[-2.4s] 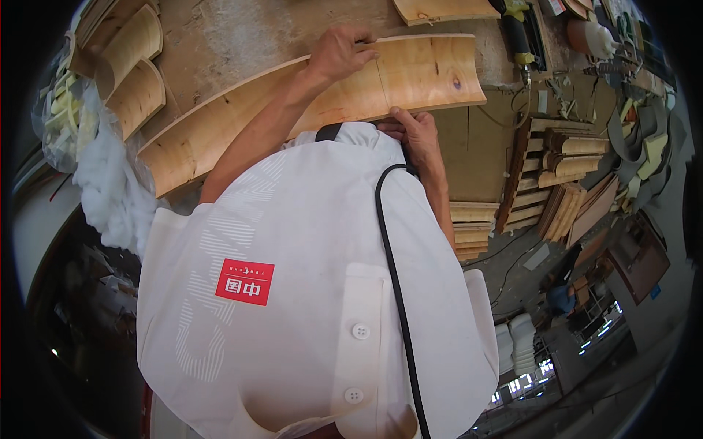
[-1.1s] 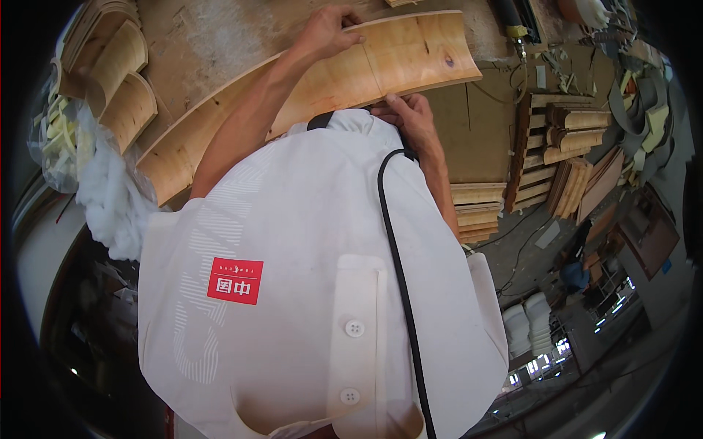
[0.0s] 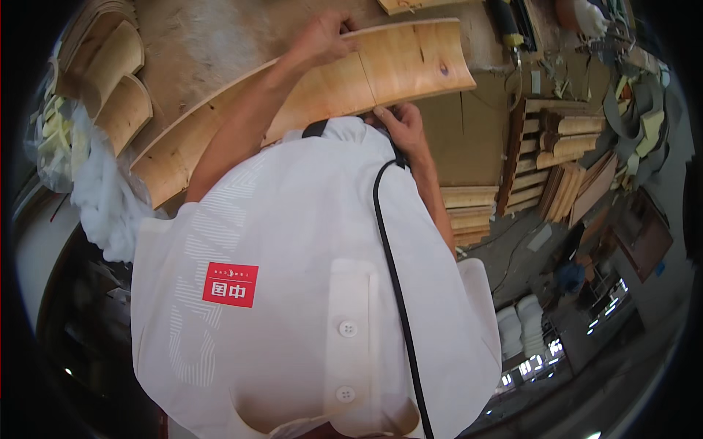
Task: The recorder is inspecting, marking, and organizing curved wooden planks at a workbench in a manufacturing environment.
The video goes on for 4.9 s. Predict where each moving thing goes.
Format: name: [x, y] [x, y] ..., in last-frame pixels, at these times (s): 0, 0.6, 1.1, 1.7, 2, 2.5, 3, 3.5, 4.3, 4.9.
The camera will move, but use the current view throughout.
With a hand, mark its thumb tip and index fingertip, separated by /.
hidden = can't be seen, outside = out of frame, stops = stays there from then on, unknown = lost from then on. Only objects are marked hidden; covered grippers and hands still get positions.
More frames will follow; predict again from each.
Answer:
long curved wooden plank: [247, 110] [248, 124] [244, 126] [254, 123] [248, 120] stops
short curved plank with dark knot: [415, 59] [430, 63] [429, 63] [437, 63] [419, 62] stops
left hand: [357, 47]/[353, 34] [366, 52]/[365, 38] [370, 52]/[369, 39] [373, 53]/[372, 37] [360, 49]/[356, 35] [358, 50]/[350, 38] stops
right hand: [375, 110]/[370, 109] [389, 113]/[385, 112] [393, 112]/[389, 109] [394, 112]/[391, 108] [381, 114]/[376, 112] [382, 112]/[374, 113] [382, 107]/[371, 112] [383, 109]/[372, 109] [378, 106]/[373, 111] [377, 106]/[373, 112]

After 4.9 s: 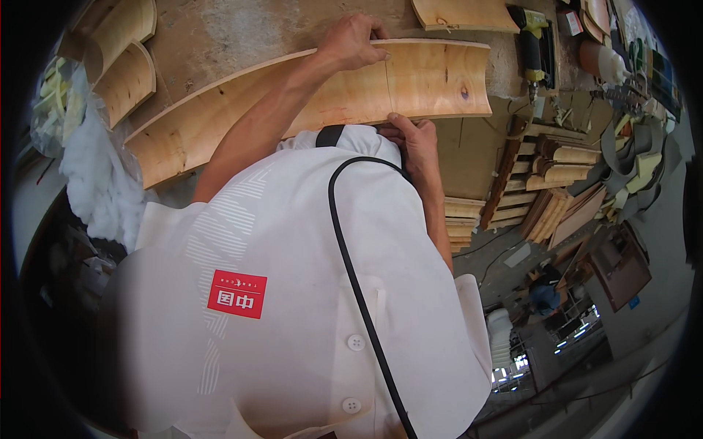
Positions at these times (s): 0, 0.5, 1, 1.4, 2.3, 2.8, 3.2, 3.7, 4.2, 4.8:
long curved wooden plank: [255, 103] [249, 103] [244, 106] [238, 102] [246, 104] [247, 102] [247, 100] [248, 103] stops
short curved plank with dark knot: [438, 78] [444, 78] [438, 77] [445, 72] [467, 6] stops
short curved wooden plank: hidden hidden hidden hidden outside outside outside outside outside [597, 21]
left hand: [384, 55]/[378, 40] [382, 54]/[377, 38] [377, 54]/[371, 40] [374, 50]/[369, 38] [370, 45]/[364, 35] [367, 46]/[358, 37] [375, 45]/[368, 33] [371, 45]/[362, 35] stops
right hand: [393, 116]/[387, 120] [389, 115]/[383, 116] [386, 115]/[380, 116] [402, 100]/[393, 96] [565, 8]/[553, 9] outside outside outside outside [561, 29]/[569, 18]

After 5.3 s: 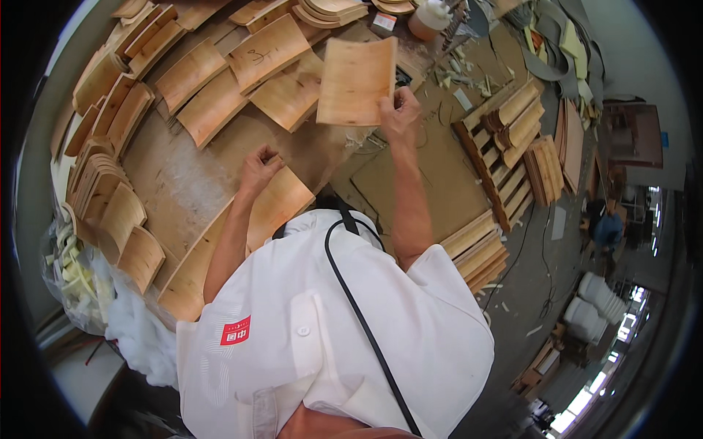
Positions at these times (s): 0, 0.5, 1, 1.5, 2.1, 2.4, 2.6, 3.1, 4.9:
short curved wooden plank: [357, 81] [347, 136] [327, 153] [329, 153] [330, 155] [330, 155] [329, 155] [330, 156] [310, 79]
left hand: [281, 163]/[274, 158] [285, 160]/[279, 154] [291, 163]/[284, 151] [293, 162]/[286, 152] [292, 161]/[285, 152] [292, 164]/[284, 156] [292, 164]/[285, 156] [292, 161]/[286, 157] [294, 160]/[291, 154]
right hand: [385, 100]/[390, 102] [354, 163]/[359, 162] [329, 183]/[332, 178] [328, 183]/[328, 183] [329, 184]/[328, 184] [329, 185]/[329, 186] [329, 185]/[328, 184] [329, 185]/[328, 186] [175, 118]/[183, 124]

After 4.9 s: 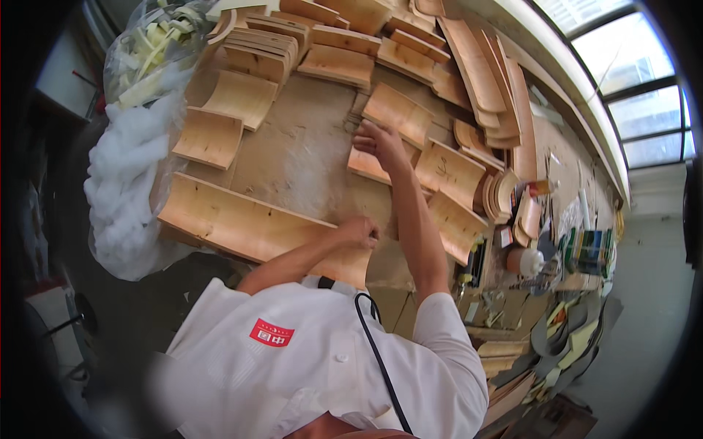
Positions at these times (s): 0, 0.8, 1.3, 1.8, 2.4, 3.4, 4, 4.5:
short curved plank with small knots: [399, 114] [367, 76] [451, 225] [430, 287] [416, 279] [395, 269] [397, 271] [399, 275]
right hand: [363, 127]/[356, 132] [392, 102]/[389, 106] [466, 265]/[459, 262] [429, 322]/[423, 318] [420, 295]/[419, 293] [400, 283]/[402, 282] [373, 285]/[364, 288] [370, 285]/[362, 289]

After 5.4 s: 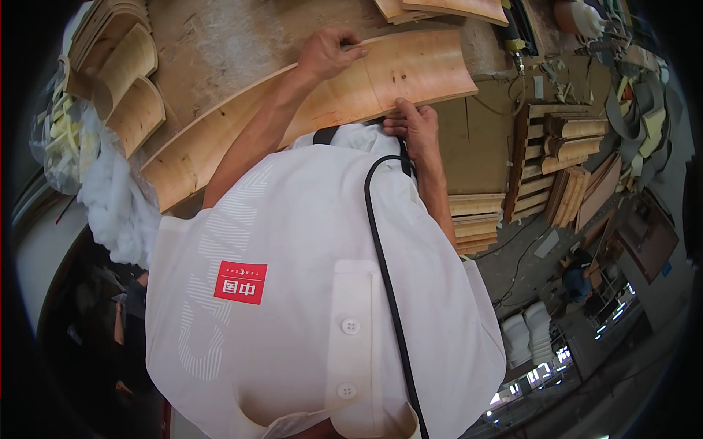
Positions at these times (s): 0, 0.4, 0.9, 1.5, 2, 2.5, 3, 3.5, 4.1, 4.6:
short curved plank with dark knot: [393, 11] [393, 11] [393, 11] [393, 11] outside outside outside outside outside hidden
short curved wooden plank: [459, 8] [459, 8] [459, 8] [459, 8] outside outside outside outside outside hidden
short curved plank with small knots: [418, 68] [417, 68] [414, 64] outside hidden hidden hidden hidden hidden hidden
left hand: [363, 52]/[353, 43] [364, 52]/[357, 45] [362, 50]/[352, 45] [376, 54]/[362, 43] [375, 42]/[364, 38] [360, 48]/[348, 39] [357, 48]/[352, 43] [362, 48]/[356, 44] [365, 51]/[360, 48] [356, 46]/[353, 43]
right hand: [400, 99]/[393, 111] [400, 101]/[392, 111] [403, 98]/[395, 100] outside/[454, 14] outside outside outside unknown

